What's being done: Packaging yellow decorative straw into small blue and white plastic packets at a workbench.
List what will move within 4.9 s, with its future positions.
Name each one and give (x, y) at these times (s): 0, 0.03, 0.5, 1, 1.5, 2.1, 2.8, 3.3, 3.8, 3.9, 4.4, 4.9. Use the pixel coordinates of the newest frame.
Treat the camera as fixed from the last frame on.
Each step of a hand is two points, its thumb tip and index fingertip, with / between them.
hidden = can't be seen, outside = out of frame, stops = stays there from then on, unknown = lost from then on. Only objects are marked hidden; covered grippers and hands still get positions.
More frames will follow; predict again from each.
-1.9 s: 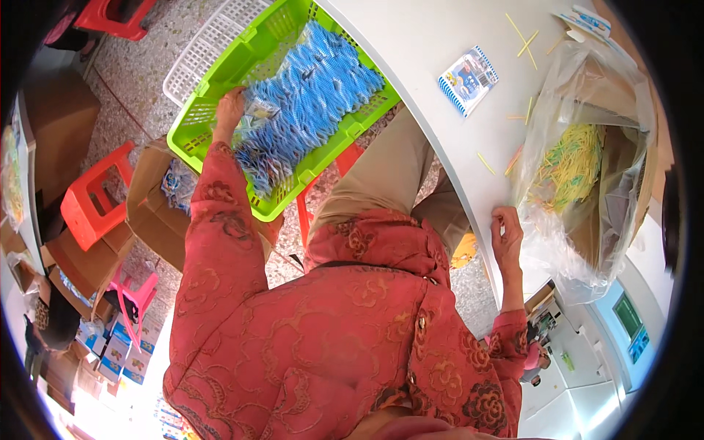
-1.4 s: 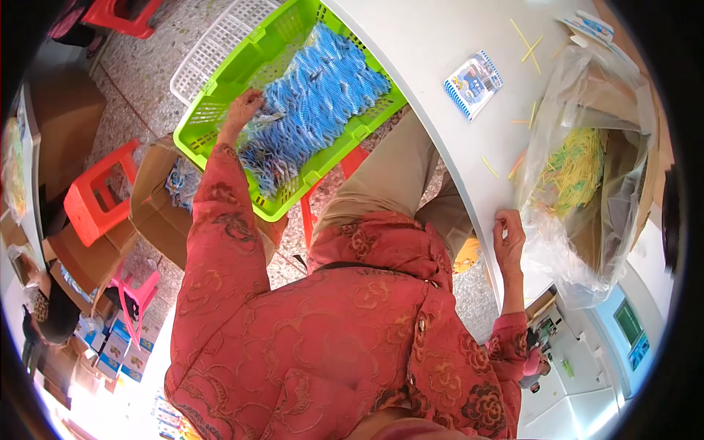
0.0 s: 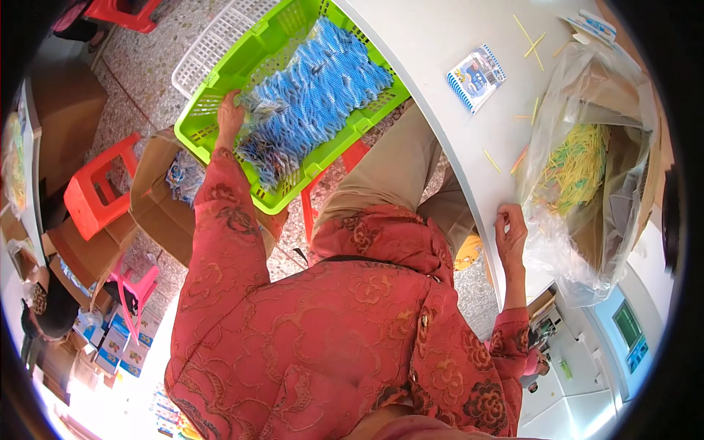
filled blue and white packet: (251, 103) (251, 103) (265, 111) (247, 110) (254, 106) (260, 103) hidden hidden hidden hidden hidden hidden
left hand: (240, 104)/(238, 91) (241, 105)/(239, 91) (263, 116)/(261, 108) (240, 117)/(237, 112) (250, 109)/(242, 102) (255, 104)/(248, 95) (252, 92)/(248, 90) (264, 83)/(261, 76) (263, 85)/(249, 75) (262, 87)/(249, 78) (473, 156)/(492, 139) outside
right hand: (502, 217)/(501, 213) (502, 217)/(501, 213) (502, 217)/(500, 212) (502, 216)/(501, 211) (502, 216)/(501, 212) (502, 216)/(501, 211) (502, 216)/(501, 212) (501, 216)/(500, 212) (498, 216)/(499, 211) (498, 215)/(499, 211) (496, 209)/(498, 208) (491, 208)/(495, 202)

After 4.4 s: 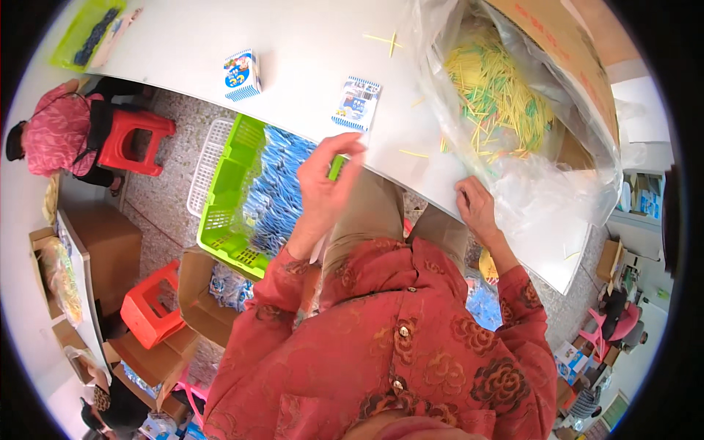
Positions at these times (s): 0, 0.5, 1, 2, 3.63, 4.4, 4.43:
blue and white plastic packet: (356, 103) (356, 103) (356, 103) (356, 103) (340, 95) (441, 182) (441, 184)
right hand: (463, 192)/(461, 190) (458, 195)/(457, 187) (461, 207)/(462, 201) (450, 189)/(451, 185) (454, 193)/(454, 188) (446, 172)/(452, 172) (448, 173)/(454, 174)

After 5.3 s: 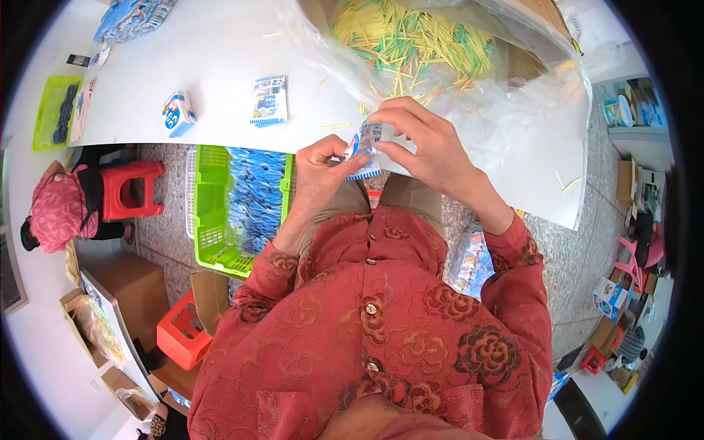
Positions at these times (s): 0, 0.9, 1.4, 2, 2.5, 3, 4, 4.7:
blue and white plastic packet: (364, 151) (381, 160) (384, 161) (383, 143) (382, 129) (374, 126) (390, 130) (384, 141)
left hand: (362, 159)/(352, 162) (370, 164)/(363, 161) (365, 158)/(365, 150) (376, 155)/(375, 150) (381, 142)/(380, 132) (376, 144)/(375, 140) (375, 147)/(371, 141) (382, 148)/(378, 145)
right hand: (382, 144)/(374, 122) (379, 164)/(382, 154) (378, 162)/(380, 153) (380, 154)/(376, 146) (417, 117)/(413, 103) (394, 136)/(386, 118) (391, 146)/(385, 138) (390, 146)/(393, 139)

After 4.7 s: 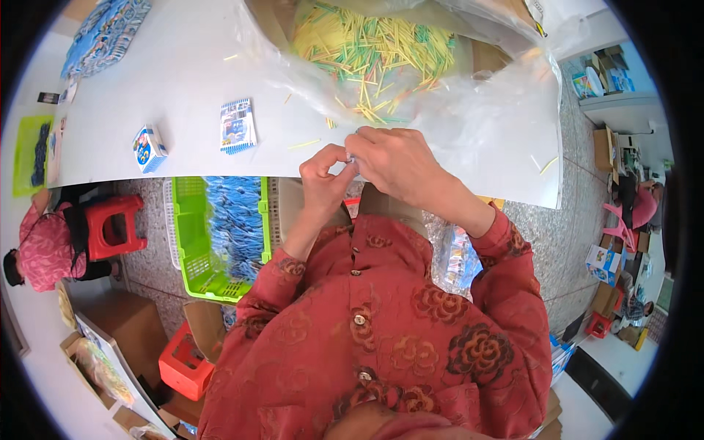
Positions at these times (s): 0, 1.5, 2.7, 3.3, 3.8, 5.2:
blue and white plastic packet: (352, 162) (334, 164) (355, 156) (373, 137) stops
bunch of yellow straws: hidden hidden (409, 76) (420, 108) (411, 112) (381, 120)
left hand: (352, 161)/(349, 159) (334, 170)/(330, 168) (353, 161)/(347, 161) (369, 151)/(362, 149) (375, 152)/(367, 150) (369, 142)/(363, 142)
right hand: (360, 160)/(363, 153) (390, 31)/(393, 16) (395, 84)/(394, 81) (407, 115)/(398, 115) (399, 121)/(395, 116) (381, 97)/(366, 89)

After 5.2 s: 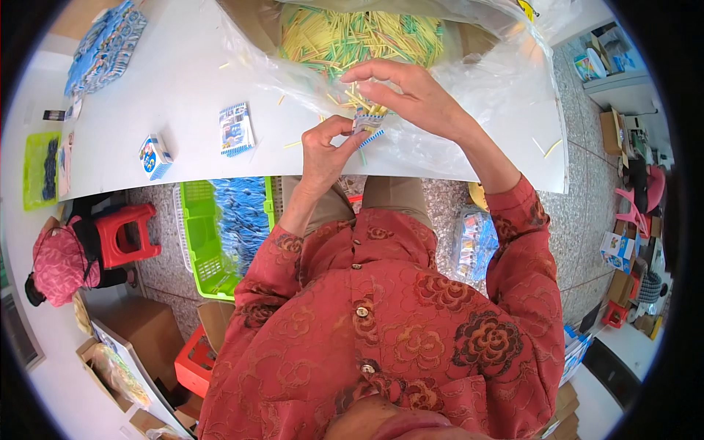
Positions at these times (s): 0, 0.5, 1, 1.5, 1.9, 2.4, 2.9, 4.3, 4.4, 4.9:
blue and white plastic packet: (368, 128) (367, 134) (356, 136) (342, 136) (341, 135) (356, 133) (347, 128) (376, 140) (409, 144) (519, 148)
bunch of yellow straws: (372, 112) (370, 114) (356, 120) (345, 123) (345, 120) (359, 117) (351, 116) hidden hidden hidden
small bunch of yellow straws: hidden hidden hidden hidden (389, 43) (362, 83) (350, 109) hidden hidden hidden
left hand: (362, 135)/(356, 135) (361, 143)/(354, 139) (349, 147)/(344, 145) (340, 149)/(334, 148) (339, 147)/(335, 144) (352, 145)/(347, 142) (346, 140)/(342, 135) (357, 152)/(354, 139) (368, 156)/(366, 139) (361, 157)/(364, 149)
right hand: (363, 89)/(349, 83) (367, 91)/(363, 90) (396, 50)/(393, 45) (397, 50)/(396, 47) (394, 43)/(395, 39) (364, 99)/(359, 94) (361, 114)/(345, 95) (369, 148)/(364, 132) (398, 158)/(395, 141) (486, 146)/(486, 137)

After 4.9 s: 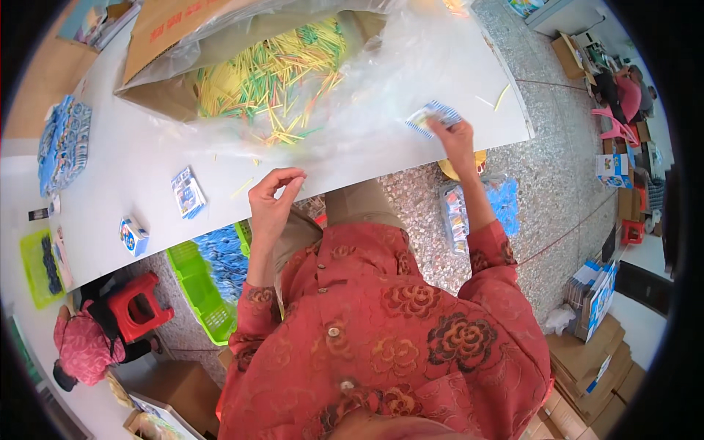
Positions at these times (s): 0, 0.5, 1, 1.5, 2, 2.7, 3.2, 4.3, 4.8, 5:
blue and white plastic packet: (433, 119) (447, 97) (441, 101) stops
blue and white plastic packet: (188, 192) (188, 192) (195, 187) (185, 189) (220, 197) (247, 194) (244, 195) hidden (256, 189) (262, 179)
left hand: (297, 182)/(298, 174) (194, 186)/(183, 184) (187, 189)/(181, 198) (172, 193)/(169, 197) (208, 196)/(212, 193) (255, 196)/(252, 202) (258, 195)/(251, 202) (268, 190)/(263, 185) (272, 184)/(270, 184) (267, 185)/(264, 181)
right hand: (426, 123)/(425, 113) (451, 93)/(461, 81) (465, 111)/(470, 99) (417, 139)/(409, 132) (232, 168)/(222, 153) (251, 185)/(242, 176) (258, 186)/(241, 176) (265, 198)/(257, 194) (265, 190)/(257, 188) (257, 164)/(249, 159)

